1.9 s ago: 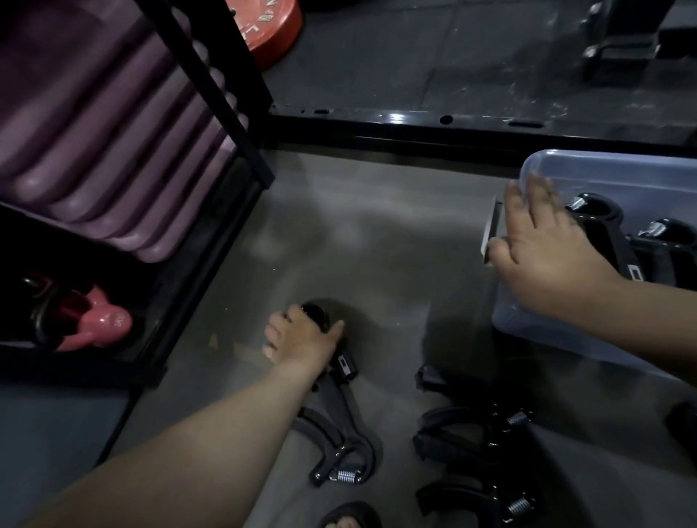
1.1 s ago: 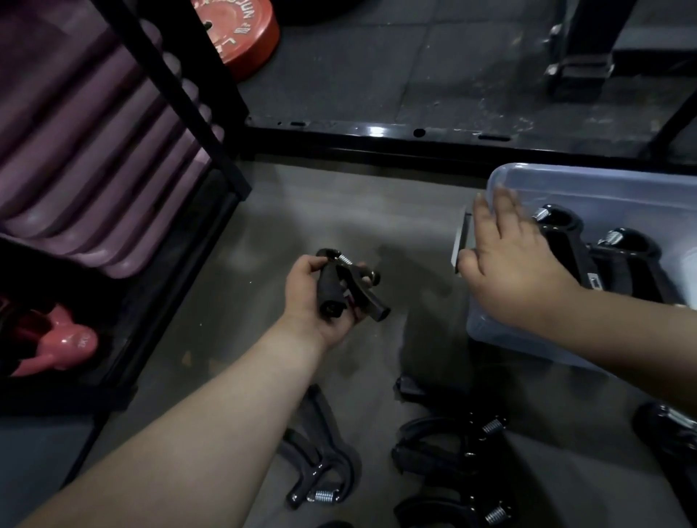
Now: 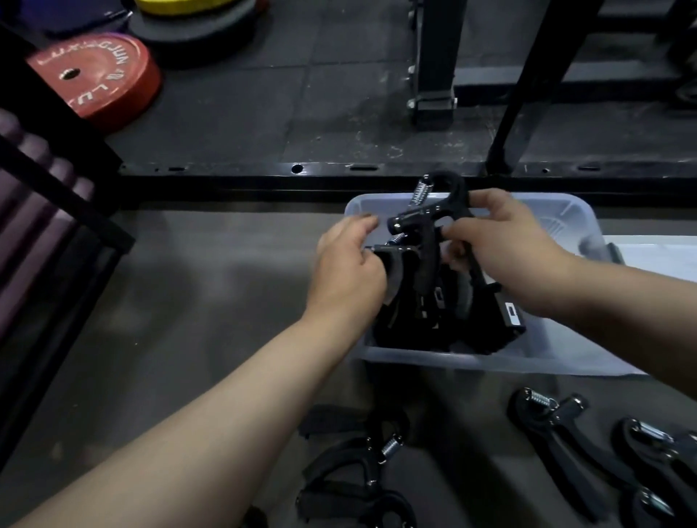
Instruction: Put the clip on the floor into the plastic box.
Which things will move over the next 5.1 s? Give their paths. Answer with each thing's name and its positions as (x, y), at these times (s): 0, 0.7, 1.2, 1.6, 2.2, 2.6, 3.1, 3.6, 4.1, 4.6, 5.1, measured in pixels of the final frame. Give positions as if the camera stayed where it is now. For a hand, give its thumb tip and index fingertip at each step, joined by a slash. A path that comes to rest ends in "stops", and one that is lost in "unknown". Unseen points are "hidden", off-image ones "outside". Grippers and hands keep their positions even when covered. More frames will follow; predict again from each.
black hand grip strengthener: (452, 245) (485, 275) (481, 277) (478, 278) (487, 257) (487, 257) (487, 257) (476, 274) (475, 272) (482, 264) (482, 264)
left hand: (359, 253)/(377, 214) (354, 260)/(365, 232) (353, 262)/(367, 235) (354, 262)/(368, 235) (362, 264)/(375, 243) (360, 268)/(379, 261) (359, 271)/(379, 269) (404, 280)/(384, 282) (402, 286)/(381, 277) (382, 273)/(382, 287) (384, 266)/(379, 281)
right hand: (444, 228)/(447, 205) (492, 268)/(485, 267) (479, 296)/(478, 279) (488, 289)/(496, 270) (406, 319)/(422, 249) (419, 330)/(399, 302) (396, 327)/(399, 311) (476, 297)/(494, 264) (487, 274)/(493, 257) (411, 328)/(402, 318) (410, 321)/(395, 313)

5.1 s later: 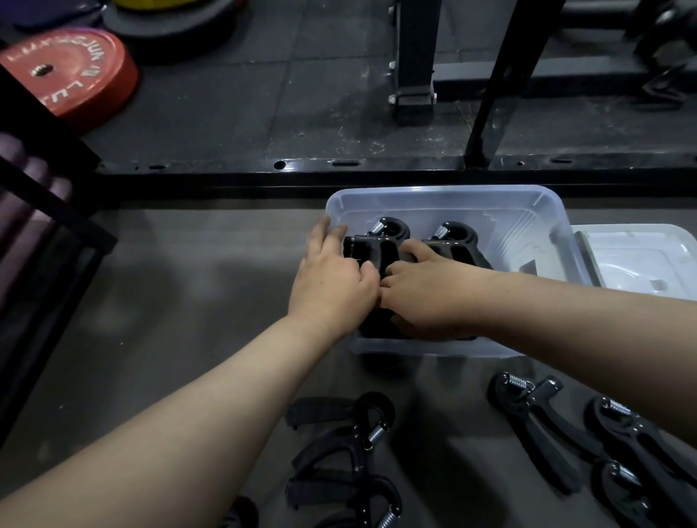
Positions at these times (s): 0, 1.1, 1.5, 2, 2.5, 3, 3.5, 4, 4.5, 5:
black hand grip strengthener: (242, 513) (242, 513) (242, 513) (242, 513) (242, 513) (221, 510) (221, 499) (213, 412) (288, 200) (499, 171)
left hand: (365, 259)/(361, 274) (332, 258)/(349, 239) (333, 258)/(350, 239) (331, 259)/(346, 240) (299, 292)/(295, 252) (211, 491)/(186, 462) outside/(186, 505) (188, 442)/(185, 439) (269, 178)/(282, 221) (419, 235)/(431, 213)
right hand: (391, 311)/(377, 304) (358, 297)/(356, 268) (443, 236)/(455, 213) (380, 270)/(387, 228) (311, 317)/(310, 259) (297, 328)/(306, 271) (302, 319)/(305, 267) (298, 326)/(305, 270) (330, 259)/(313, 245) (486, 172)/(482, 179)

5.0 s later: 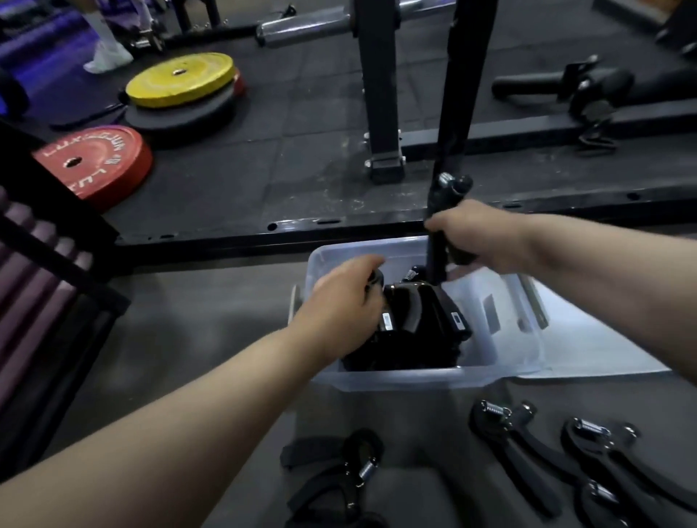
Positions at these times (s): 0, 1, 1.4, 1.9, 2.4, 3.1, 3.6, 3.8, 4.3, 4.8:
black hand grip strengthener: (444, 223) (464, 319) (467, 332) (466, 324) (466, 344) hidden hidden hidden hidden hidden
black hand grip strengthener: (335, 468) (335, 468) (335, 468) (335, 468) (335, 468) (335, 468) (335, 468) (333, 469) (331, 456) (366, 476)
left hand: (377, 282)/(387, 262) (351, 328)/(358, 298) (351, 327)/(358, 298) (351, 330)/(355, 298) (347, 332)/(348, 304) (341, 320)/(341, 296) (315, 333)/(329, 301) (315, 329)/(321, 295) stops
right hand: (429, 227)/(429, 232) (459, 326)/(450, 328) (452, 324)/(445, 324) (456, 293)/(452, 314) (434, 298)/(434, 323) (454, 286)/(439, 303) (341, 458)/(338, 449) (370, 467)/(338, 430) (336, 459)/(332, 452) (373, 459)/(360, 453)

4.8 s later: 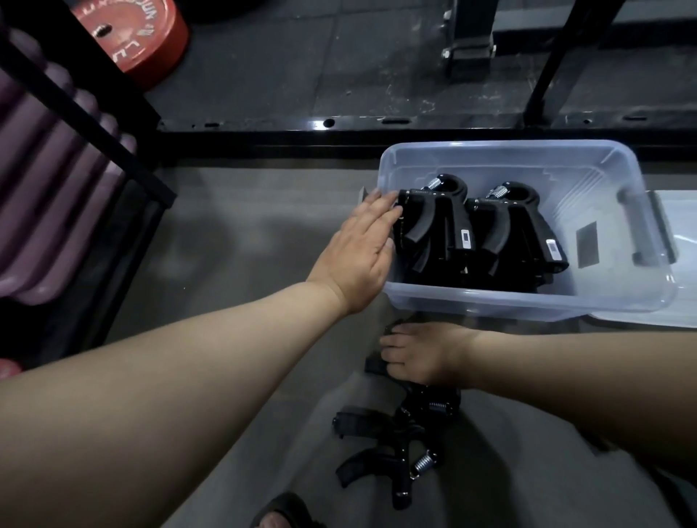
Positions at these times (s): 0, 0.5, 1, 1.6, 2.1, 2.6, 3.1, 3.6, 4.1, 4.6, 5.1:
black hand grip strengthener: (412, 386) (414, 372) (469, 189) (439, 207) (440, 216) (441, 213) stops
black hand grip strengthener: (609, 394) (609, 394) (609, 394) (609, 394) (609, 394) (609, 394) (609, 394) (579, 385) (546, 379) (580, 168) (526, 216)
left hand: (387, 237)/(396, 205) (387, 237)/(397, 202) (392, 202)/(403, 201) (418, 216)/(418, 212) (433, 224)/(411, 232) (429, 221)/(411, 234) (419, 220)/(408, 206) (424, 223)/(416, 204) stops
right hand: (423, 373)/(410, 366) (432, 373)/(408, 351) (501, 160)/(478, 187) (451, 209)/(468, 201) (449, 218)/(473, 188) (452, 211)/(466, 190) (505, 409)/(496, 390) (568, 383)/(595, 347) (570, 395)/(554, 367) (585, 198)/(570, 180) (541, 220)/(533, 219)

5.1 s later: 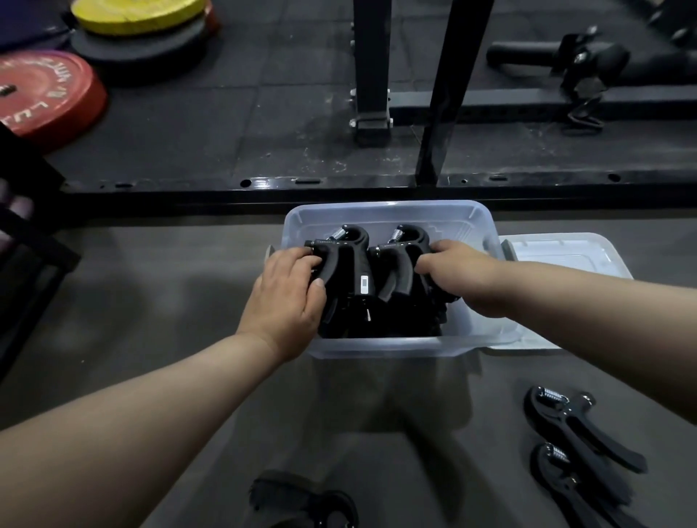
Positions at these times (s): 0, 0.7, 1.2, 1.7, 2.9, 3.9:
black hand grip strengthener: (408, 267) (402, 265) (403, 266) (396, 259) (408, 265) (408, 265)
black hand grip strengthener: (306, 506) (306, 506) (306, 506) (306, 506) (300, 525) (328, 447)
left hand: (318, 276)/(315, 260) (319, 278)/(315, 262) (319, 277)/(315, 258) (317, 276)/(313, 257) (298, 322)/(293, 286) (307, 273)/(304, 247)
right hand: (421, 270)/(417, 269) (409, 265)/(414, 249) (416, 252)/(407, 258) (380, 292)/(390, 250) outside (332, 471)/(340, 421)

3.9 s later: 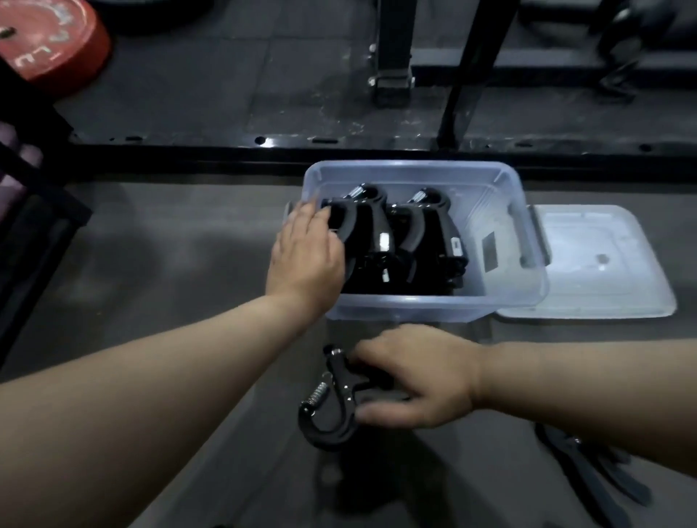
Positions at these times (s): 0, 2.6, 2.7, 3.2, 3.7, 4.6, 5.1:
black hand grip strengthener: (351, 394) (461, 258) (461, 257) (462, 257) (472, 272) (468, 275) (466, 259)
left hand: (329, 229)/(325, 204) (335, 234)/(329, 216) (335, 234)/(329, 216) (338, 236)/(332, 214) (380, 248)/(383, 220) (378, 248)/(378, 217) (411, 242)/(408, 213)
right hand: (357, 414)/(362, 372) (459, 286)/(455, 285) (466, 279)/(458, 282) (468, 281)/(452, 277) (448, 211)/(422, 248) (452, 210)/(435, 239) (490, 277)/(472, 270)

